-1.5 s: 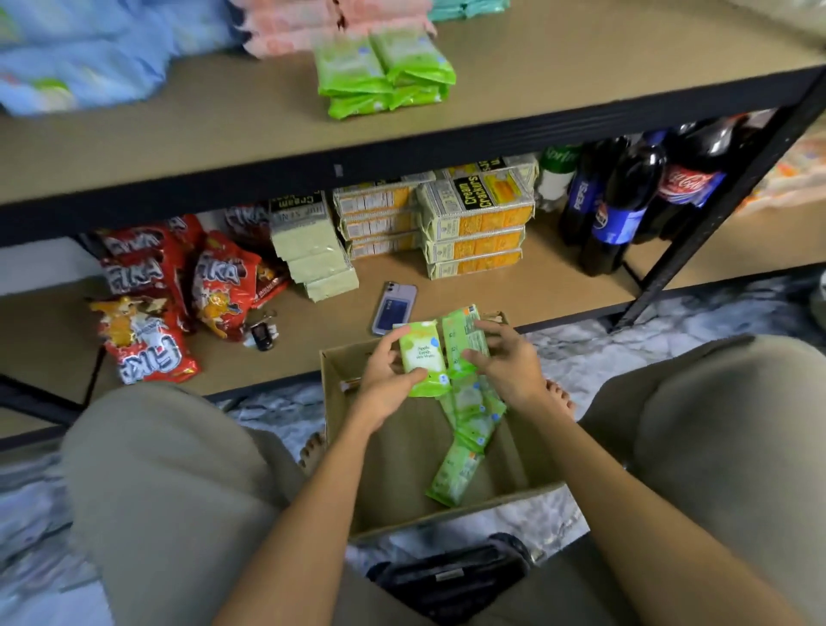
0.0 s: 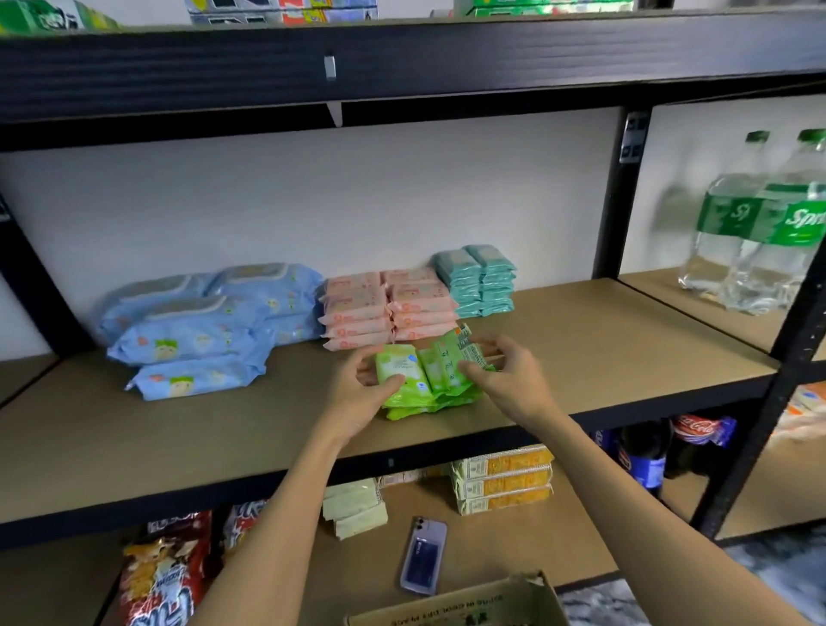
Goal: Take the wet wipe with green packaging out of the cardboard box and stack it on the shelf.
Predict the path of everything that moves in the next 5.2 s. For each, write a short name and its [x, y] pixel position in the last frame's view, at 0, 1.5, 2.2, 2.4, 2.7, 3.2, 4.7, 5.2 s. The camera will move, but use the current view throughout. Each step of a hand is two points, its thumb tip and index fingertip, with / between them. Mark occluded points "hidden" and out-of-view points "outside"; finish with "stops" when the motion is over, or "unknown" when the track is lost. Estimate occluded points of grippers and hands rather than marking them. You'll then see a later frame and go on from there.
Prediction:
left hand: [401, 379]/[388, 351] [399, 373]/[394, 353] [400, 369]/[395, 352] [404, 373]/[397, 352] [397, 390]/[365, 362] [446, 539]/[430, 497] outside outside
right hand: [460, 361]/[468, 340] [451, 361]/[456, 345] [451, 360]/[452, 343] [456, 355]/[457, 345] [486, 393]/[487, 373] [507, 525]/[518, 477] outside outside

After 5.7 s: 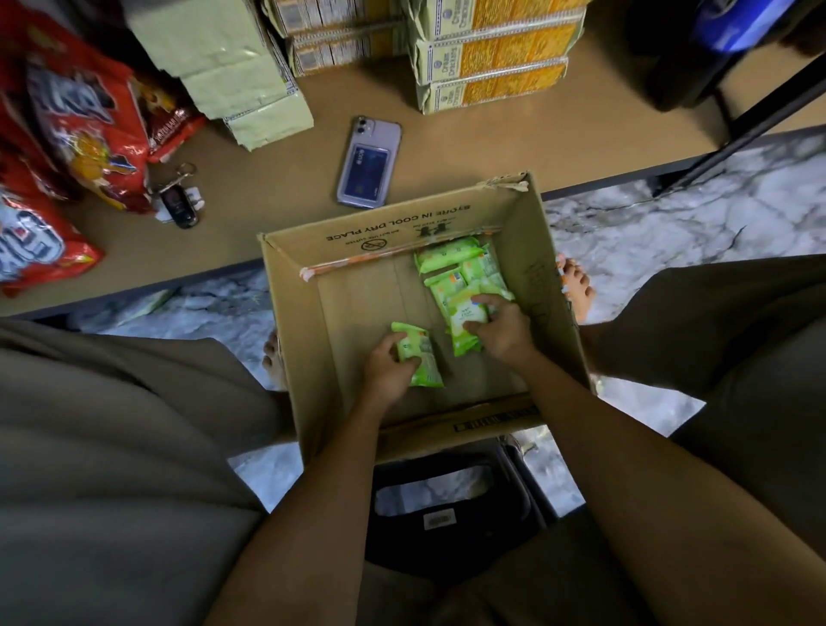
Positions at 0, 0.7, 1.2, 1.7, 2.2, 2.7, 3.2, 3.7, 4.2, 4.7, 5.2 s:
green wet wipe pack: [417, 354] [401, 325] [381, 300] [337, 204] hidden hidden hidden hidden hidden hidden hidden
green wet wipe pack: [466, 319] [451, 308] [450, 266] [515, 135] hidden hidden hidden hidden hidden hidden hidden
left hand: [418, 362]/[409, 335] [409, 342]/[389, 299] [397, 307]/[364, 245] [389, 207]/[315, 44] unknown
right hand: [460, 332]/[467, 308] [459, 325]/[463, 287] [460, 295]/[467, 239] [531, 202]/[544, 45] unknown

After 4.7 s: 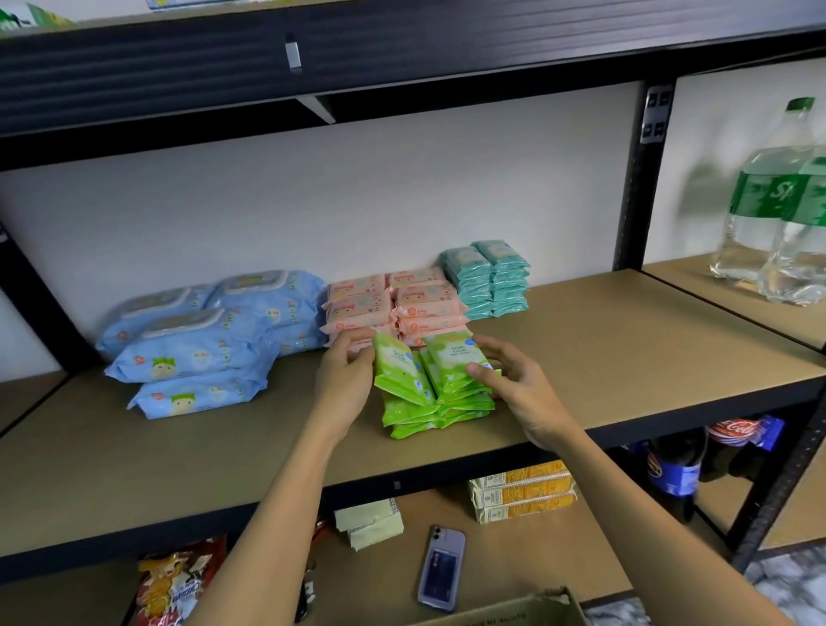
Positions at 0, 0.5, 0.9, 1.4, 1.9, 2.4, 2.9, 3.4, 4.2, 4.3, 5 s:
left hand: [370, 346]/[379, 335] [396, 361]/[387, 352] [396, 372]/[390, 350] [398, 369]/[387, 352] [403, 384]/[396, 360] [421, 511]/[407, 469] [471, 613]/[467, 578] outside outside outside outside
right hand: [469, 366]/[470, 339] [466, 368]/[469, 339] [468, 359]/[464, 337] [464, 360]/[463, 338] [476, 375]/[474, 354] [504, 507]/[508, 466] [524, 619]/[529, 579] outside outside outside outside

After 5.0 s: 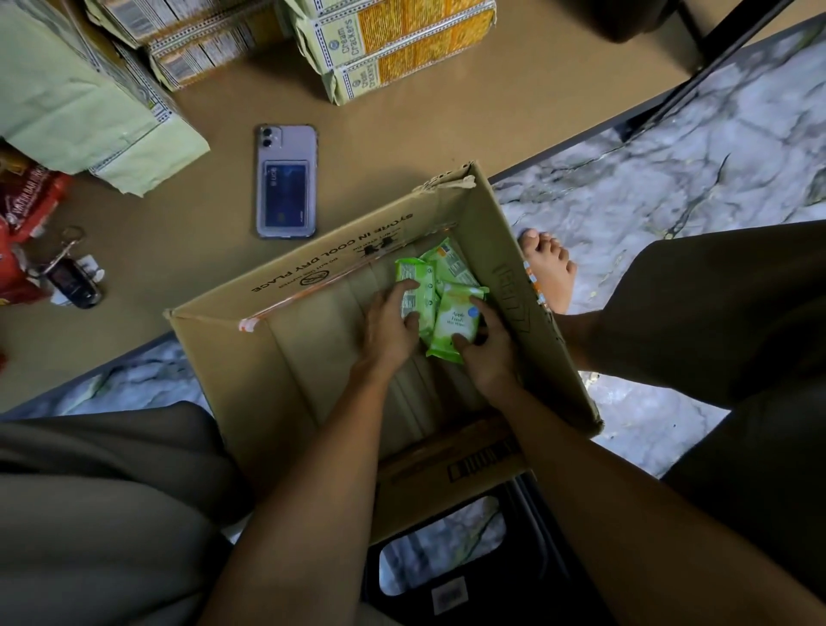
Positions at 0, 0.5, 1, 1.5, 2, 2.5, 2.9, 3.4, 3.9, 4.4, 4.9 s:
green wet wipe pack: [417, 294] [396, 339] [372, 361] [312, 324] hidden hidden hidden hidden hidden hidden hidden
green wet wipe pack: [456, 323] [451, 343] [436, 343] [425, 295] hidden hidden hidden hidden hidden hidden hidden
left hand: [412, 316]/[417, 285] [400, 355]/[399, 317] [382, 382]/[364, 327] [337, 365]/[281, 270] unknown
right hand: [453, 339]/[470, 301] [451, 356]/[461, 317] [438, 359]/[446, 314] [442, 307]/[449, 226] unknown

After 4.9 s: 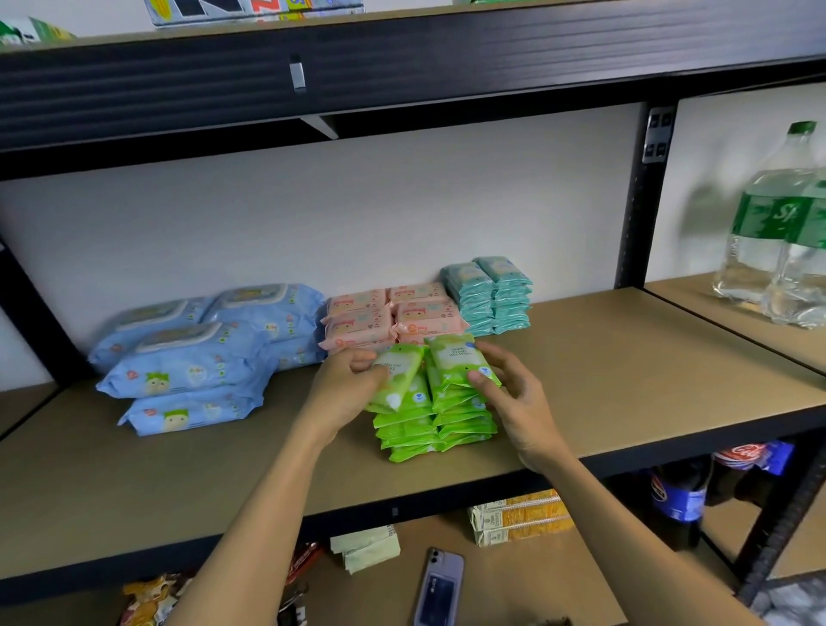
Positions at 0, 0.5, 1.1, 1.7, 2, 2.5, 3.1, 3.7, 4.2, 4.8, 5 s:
left hand: [393, 366]/[381, 357] [398, 363]/[416, 355] [394, 370]/[388, 361] [401, 375]/[394, 362] [395, 377]/[392, 359] [401, 436]/[373, 395] [471, 598]/[451, 547] outside outside outside outside
right hand: [468, 369]/[473, 343] [470, 369]/[473, 345] [468, 370]/[470, 345] [462, 374]/[463, 347] [468, 373]/[467, 345] [489, 423]/[500, 386] [523, 599]/[531, 542] outside outside outside outside

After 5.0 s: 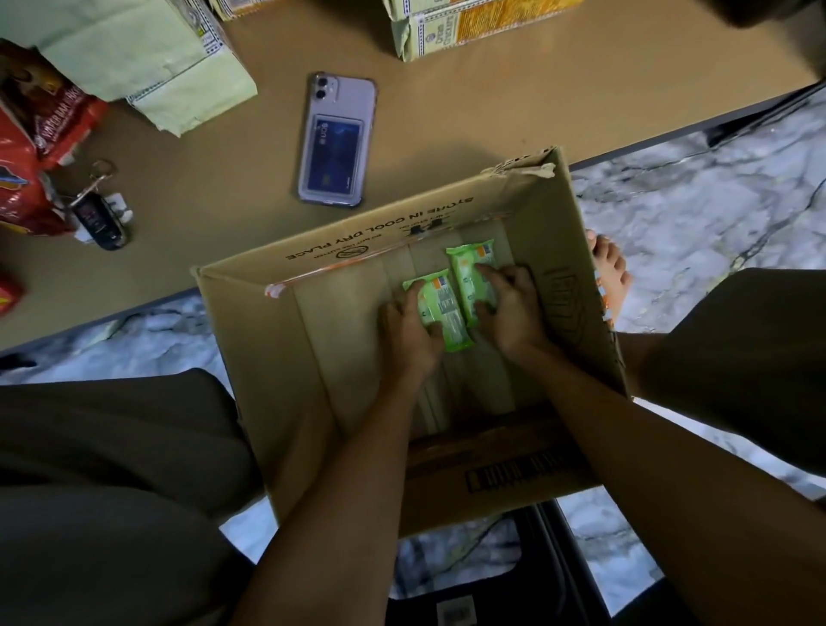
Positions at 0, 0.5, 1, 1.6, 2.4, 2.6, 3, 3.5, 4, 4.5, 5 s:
green wet wipe pack: [440, 310] [434, 317] [423, 325] [403, 341] [313, 382] hidden hidden hidden hidden hidden hidden
green wet wipe pack: [474, 278] [475, 289] [480, 299] [482, 312] [523, 387] hidden hidden hidden hidden hidden hidden
left hand: [437, 326]/[420, 284] [447, 335]/[421, 288] [431, 336]/[408, 292] [414, 362]/[385, 296] [344, 413]/[268, 252] unknown
right hand: [481, 307]/[481, 268] [474, 319]/[472, 275] [472, 321]/[478, 278] [468, 333]/[486, 278] [482, 371]/[548, 234] unknown

